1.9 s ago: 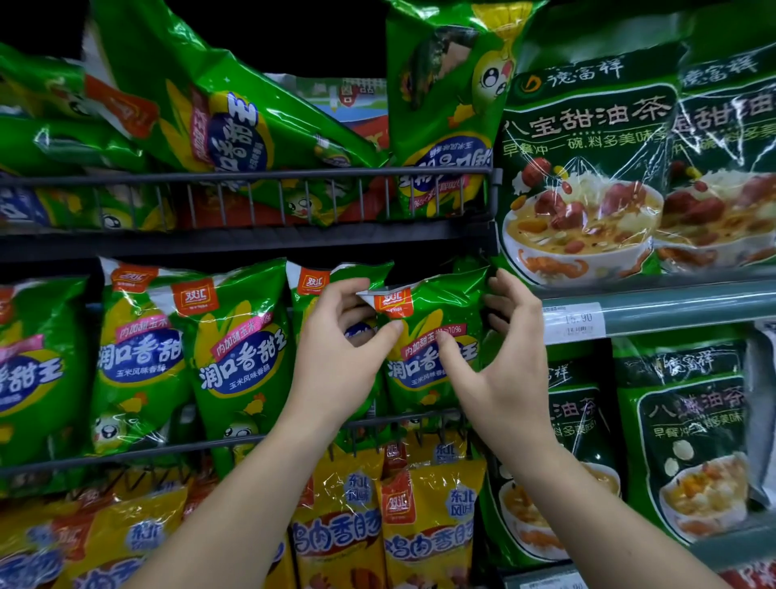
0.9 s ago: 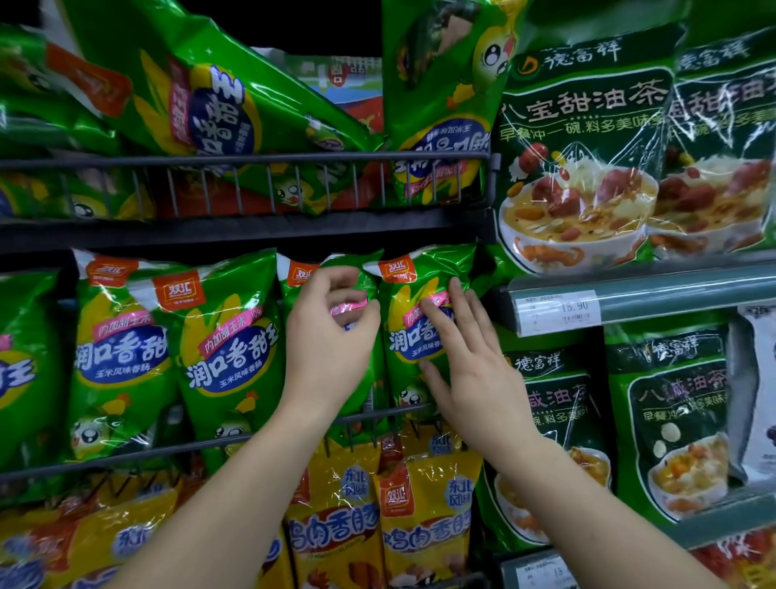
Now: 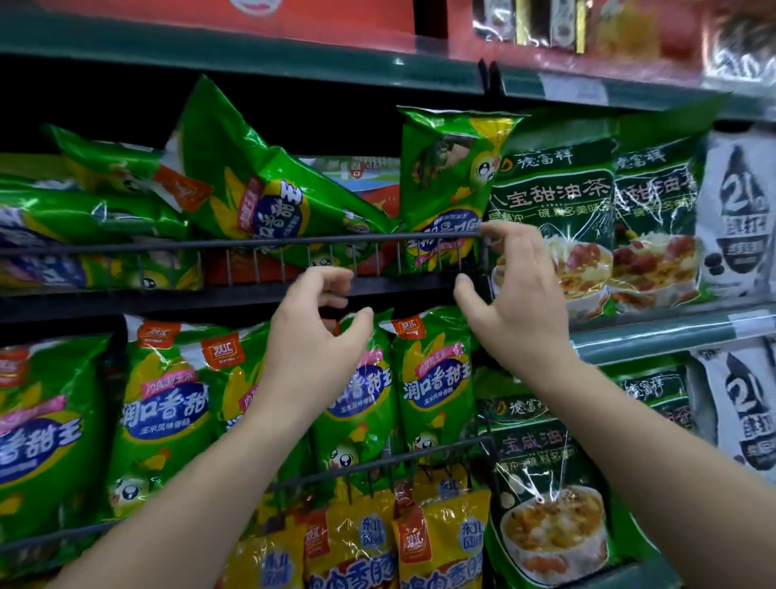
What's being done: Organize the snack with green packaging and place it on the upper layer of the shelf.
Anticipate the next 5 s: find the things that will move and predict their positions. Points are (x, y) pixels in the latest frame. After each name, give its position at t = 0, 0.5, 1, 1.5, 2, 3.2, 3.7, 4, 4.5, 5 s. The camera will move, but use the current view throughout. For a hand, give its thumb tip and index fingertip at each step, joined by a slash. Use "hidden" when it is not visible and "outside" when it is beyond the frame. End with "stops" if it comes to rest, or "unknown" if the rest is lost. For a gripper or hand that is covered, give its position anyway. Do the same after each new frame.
green corn sausage pack: (449, 188) (449, 188) (446, 188) (460, 152) (502, 113) (461, 173) (463, 152) (456, 86) (445, 116) (440, 176)
left hand: (370, 305)/(357, 273) (408, 189)/(391, 153) (437, 205)/(414, 165) (432, 214)/(419, 168) (437, 178)/(430, 145) (479, 184)/(431, 161) (472, 162)/(434, 126) (458, 112)/(422, 60) (444, 136)/(419, 91) (443, 191)/(411, 154)
right hand: (463, 273)/(481, 231) (428, 176)/(429, 60) (433, 193)/(418, 133) (453, 150)/(451, 97) (506, 105)/(524, 56) (516, 196)/(496, 209) (496, 176)/(514, 134) (473, 126)/(499, 77) (458, 143)/(486, 99) (444, 199)/(464, 175)

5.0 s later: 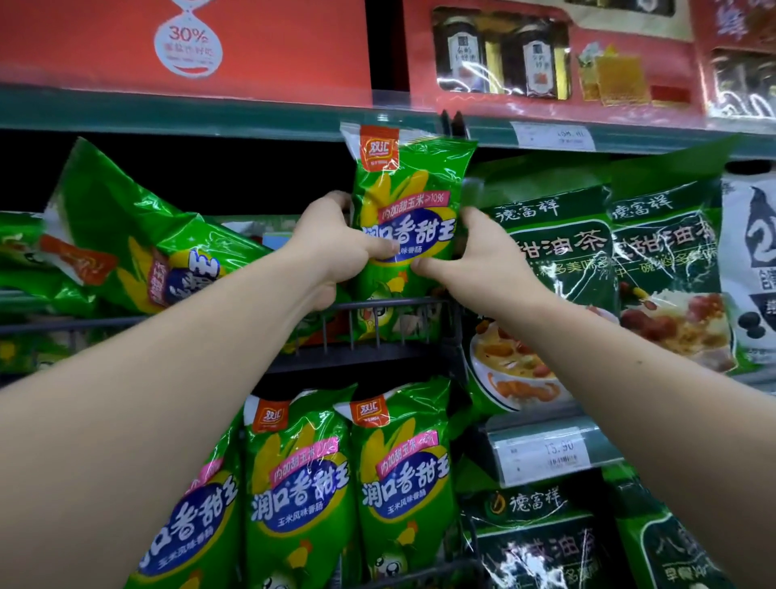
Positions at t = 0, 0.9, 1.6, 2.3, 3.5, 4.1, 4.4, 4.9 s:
green corn sausage pack: (406, 233) (400, 250) (410, 247) stops
green corn sausage pack: (164, 257) (164, 257) (164, 257) (185, 272) (218, 224) (260, 231) (273, 229) (274, 239)
left hand: (406, 250)/(373, 210) (392, 227)/(358, 207) (369, 227)/(340, 216) (165, 265)/(158, 292) (220, 239)/(192, 252) (246, 229)/(220, 210) (261, 230)/(235, 215) (273, 230)/(253, 241)
right hand: (406, 259)/(433, 232) (417, 247)/(444, 245) (444, 243)/(471, 216) (235, 281)/(255, 217) (244, 211)/(273, 203) (286, 212)/(307, 228) (304, 217)/(324, 229) (318, 251)/(297, 170)

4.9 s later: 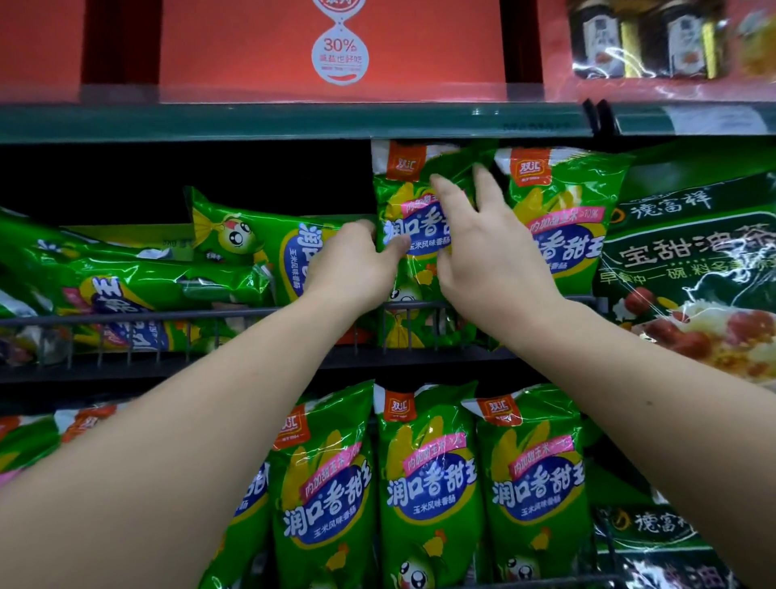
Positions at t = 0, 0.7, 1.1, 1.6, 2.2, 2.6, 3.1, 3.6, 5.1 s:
green corn sausage pack: (291, 249) (291, 249) (281, 266) (268, 262) (276, 261) (254, 231) (219, 104) (240, 59) (321, 241)
left hand: (410, 228)/(382, 239) (388, 250)/(365, 276) (299, 242)/(280, 211) (309, 253)/(293, 203) (319, 276)/(297, 217) (292, 246)/(252, 203) (253, 161)/(196, 121) (283, 110)/(253, 89) (317, 234)/(311, 231)
right hand: (455, 248)/(439, 169) (442, 266)/(433, 227) (445, 274)/(431, 241) (387, 263)/(383, 216) (395, 274)/(387, 222) (373, 271)/(383, 223) (366, 252)/(397, 199) (292, 152)/(315, 81) (332, 274)/(377, 238)

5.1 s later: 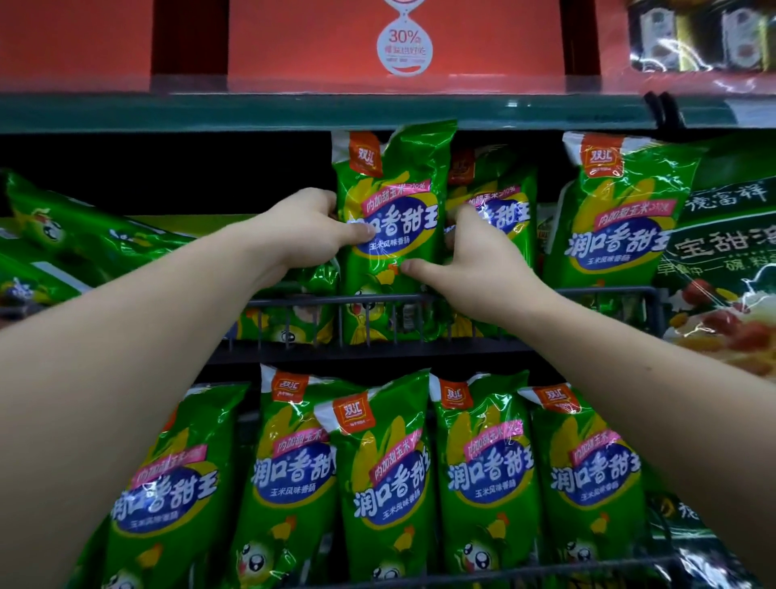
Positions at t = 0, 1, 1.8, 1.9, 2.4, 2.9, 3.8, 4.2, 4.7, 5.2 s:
green corn sausage pack: (261, 310) (261, 310) (183, 293) (184, 293) (162, 289) (210, 244) (238, 220) (279, 240) (274, 238) (280, 239)
green corn sausage pack: (103, 240) (103, 240) (103, 240) (103, 240) (103, 240) (105, 257) (131, 256) (138, 255) (154, 258) (118, 227)
left hand: (382, 224)/(373, 221) (344, 226)/(309, 251) (164, 257)/(148, 239) (159, 258)/(146, 237) (98, 231)/(125, 206) (141, 245)/(127, 196) (184, 247)/(163, 208) (186, 254)/(168, 211) (192, 267)/(178, 216) (162, 208)/(114, 177)
right hand: (398, 264)/(437, 228) (412, 263)/(430, 206) (204, 289)/(212, 239) (194, 285)/(205, 238) (179, 283)/(210, 230) (210, 233)/(245, 214) (250, 194)/(277, 209) (298, 200)/(321, 233) (290, 219)/(333, 200) (300, 216)/(341, 193)

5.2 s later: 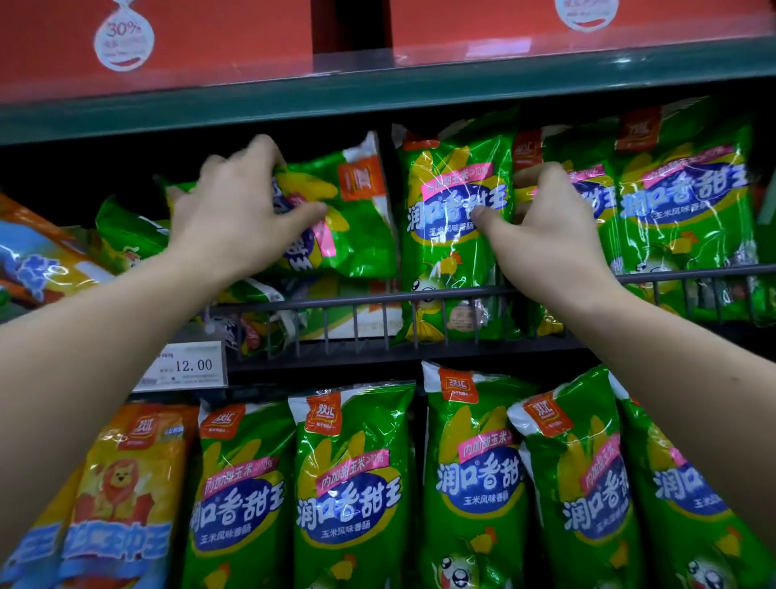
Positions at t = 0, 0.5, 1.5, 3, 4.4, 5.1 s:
green corn sausage pack: (456, 225) (461, 222) (465, 224) (346, 244) stops
green corn sausage pack: (291, 221) (327, 208) (360, 233) (370, 226) stops
green corn sausage pack: (145, 249) (145, 249) (145, 249) (178, 280) (214, 165) (228, 225)
left hand: (328, 199)/(277, 170) (339, 171)/(307, 171) (351, 178)/(323, 220) (127, 264)/(145, 211) (219, 222)/(211, 189) (218, 230)/(224, 214)
right hand: (477, 198)/(513, 170) (475, 200)/(509, 175) (475, 201)/(512, 180) (189, 286)/(232, 284) (263, 177)/(320, 75) (249, 254)/(281, 247)

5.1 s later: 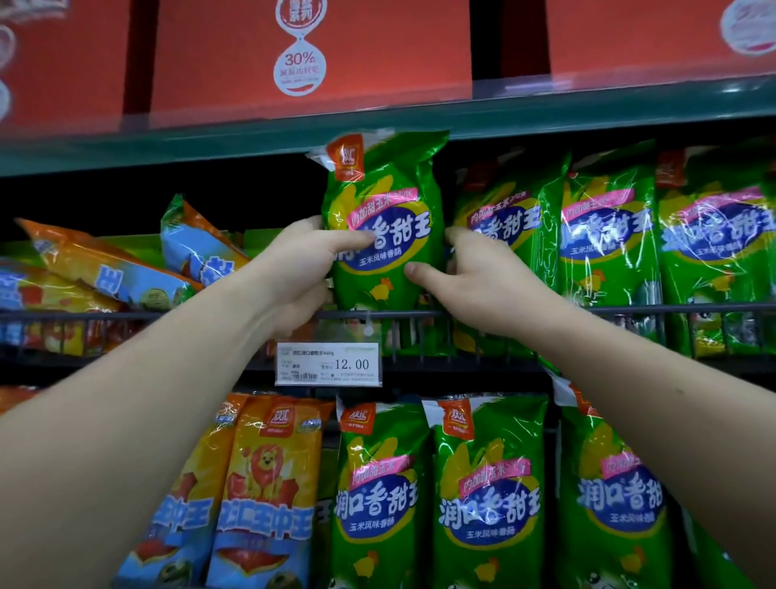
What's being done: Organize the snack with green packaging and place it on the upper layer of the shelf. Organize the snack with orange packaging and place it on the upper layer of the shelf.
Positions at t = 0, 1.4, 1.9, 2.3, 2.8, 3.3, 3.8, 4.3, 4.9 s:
green corn sausage pack: (386, 237) (386, 257) stops
orange and blue sausage pack: (209, 255) (209, 255) (246, 283) (235, 284) (237, 279) (244, 254) (209, 223) (232, 203) (251, 166)
left hand: (377, 240)/(372, 226) (274, 265)/(287, 239) (232, 298)/(242, 254) (210, 299)/(192, 225) (146, 286)/(158, 259) (144, 280)/(156, 252) (150, 230)/(101, 133) (216, 231)/(175, 177) (228, 238)/(196, 214)
right hand: (405, 264)/(425, 258) (410, 274)/(415, 263) (366, 294)/(374, 279) (247, 290)/(268, 256) (207, 301)/(238, 277) (232, 270)/(257, 254) (185, 241)/(202, 193) (214, 212)/(202, 153) (206, 173)/(231, 24)

